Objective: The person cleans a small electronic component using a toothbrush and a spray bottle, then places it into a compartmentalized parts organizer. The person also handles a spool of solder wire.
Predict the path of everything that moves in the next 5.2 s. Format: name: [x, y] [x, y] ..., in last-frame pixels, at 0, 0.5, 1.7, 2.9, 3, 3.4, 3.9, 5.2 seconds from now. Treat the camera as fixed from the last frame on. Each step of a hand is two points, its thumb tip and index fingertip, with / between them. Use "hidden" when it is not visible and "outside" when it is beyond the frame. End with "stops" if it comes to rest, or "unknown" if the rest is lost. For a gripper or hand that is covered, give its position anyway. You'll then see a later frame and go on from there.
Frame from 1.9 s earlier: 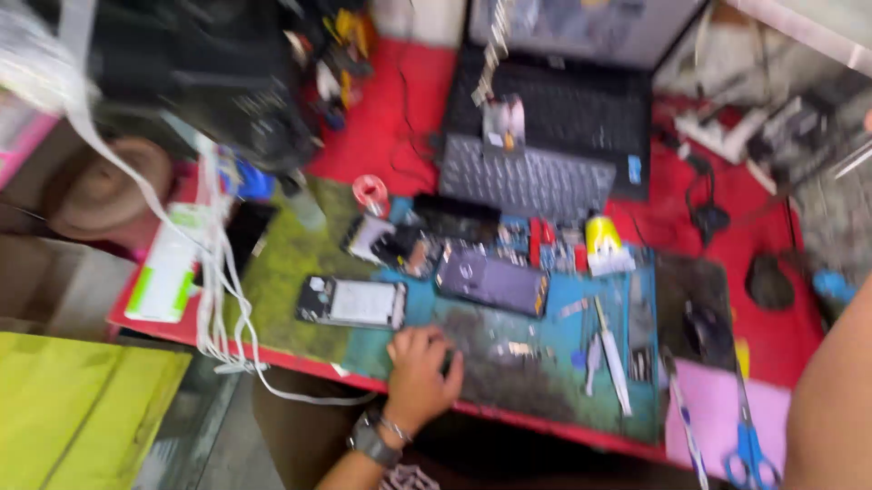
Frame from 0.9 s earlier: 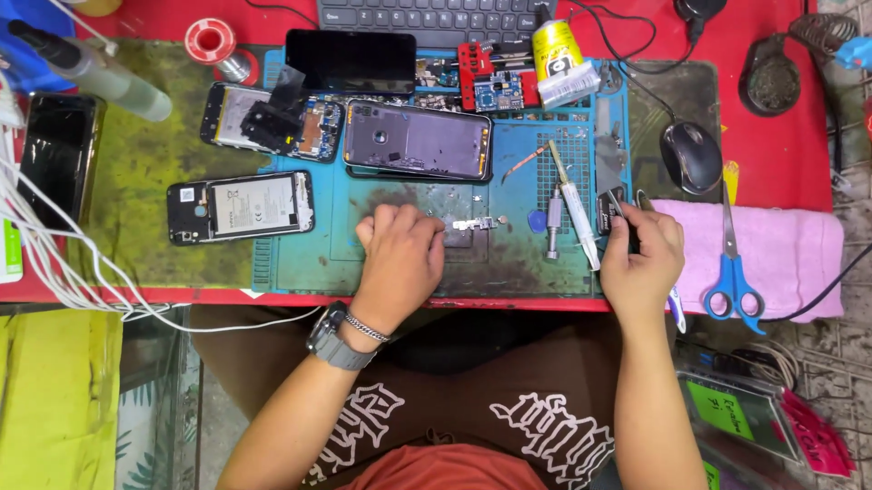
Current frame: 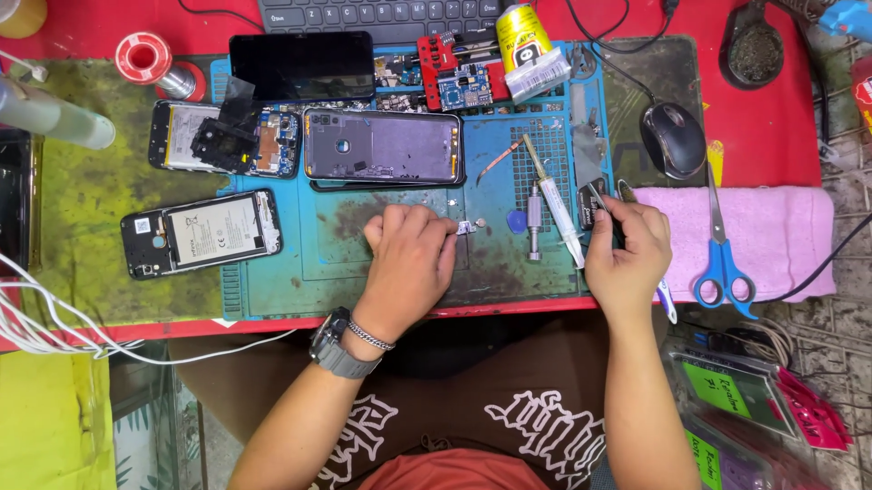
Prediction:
small narrow circuit board: [463, 227] [463, 229] [463, 229] [459, 228] [459, 228] [458, 229] [431, 236] [430, 241]
left hand: [452, 241]/[453, 234] [452, 241]/[453, 234] [441, 246]/[455, 240] [440, 236]/[442, 231] [440, 235]/[442, 231] [435, 236]/[437, 230] [406, 245]/[406, 242] [405, 254]/[406, 242]

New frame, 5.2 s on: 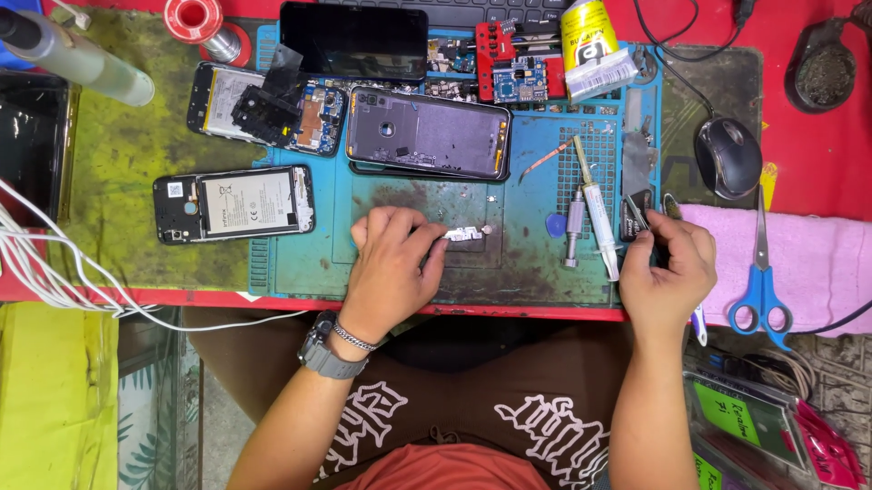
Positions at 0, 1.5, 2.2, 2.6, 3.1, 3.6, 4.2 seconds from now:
small narrow circuit board: [465, 234] [492, 233] [491, 233] [491, 232] [489, 232] [492, 232] [497, 235]
metal tweezers: [638, 214] [639, 214] [638, 214] [638, 213] [637, 214] [646, 214] [658, 242]
left hand: [443, 246]/[445, 233] [472, 251]/[486, 243] [475, 252]/[487, 241] [476, 253]/[487, 244] [475, 251]/[486, 243] [474, 253]/[487, 244] [481, 257]/[494, 246]
right hand: [649, 235]/[651, 211] [647, 231]/[649, 216] [645, 231]/[647, 216] [644, 230]/[647, 216] [645, 230]/[648, 216] [649, 230]/[652, 213] outside

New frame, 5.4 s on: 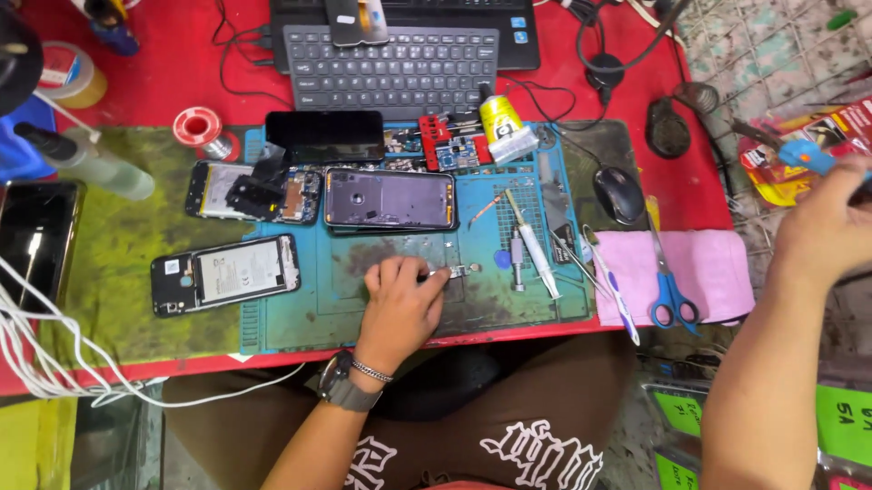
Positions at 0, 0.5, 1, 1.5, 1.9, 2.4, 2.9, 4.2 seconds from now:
red spool of solder wire: [206, 135] [206, 135] [206, 135] [253, 182] [305, 234] [393, 319] [385, 325] [336, 317]
blue-handled soldering iron: [809, 157] [733, 119] [724, 119] stops
left hand: [436, 291]/[446, 276] [433, 293]/[442, 278] [334, 205]/[332, 199] [202, 136]/[202, 110] [302, 243]/[290, 209] [397, 328]/[394, 291] [386, 338]/[368, 302] [344, 330]/[342, 290]
right hand: [852, 162]/[827, 165] [706, 124]/[710, 137] [541, 289]/[536, 283] [535, 290]/[529, 284] [535, 293]/[530, 288] [448, 334]/[448, 317] [401, 356]/[413, 297] [432, 357]/[432, 362]

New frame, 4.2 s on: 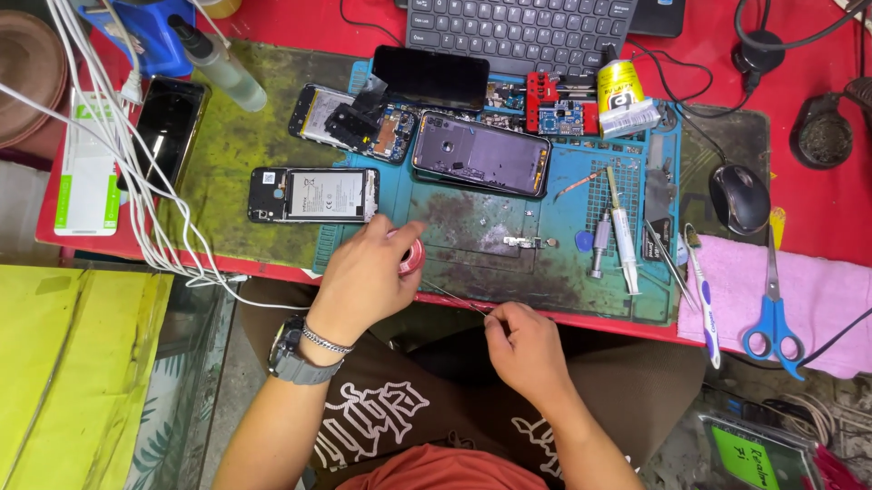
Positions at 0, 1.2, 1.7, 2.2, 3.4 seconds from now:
left hand: [414, 271]/[420, 232] [406, 276]/[424, 234] [520, 298]/[525, 281] [518, 304]/[519, 304] [512, 248]/[517, 241]
right hand: [491, 320]/[490, 325] [554, 295]/[542, 305] [561, 294]/[550, 291] [535, 307]/[531, 307] outside

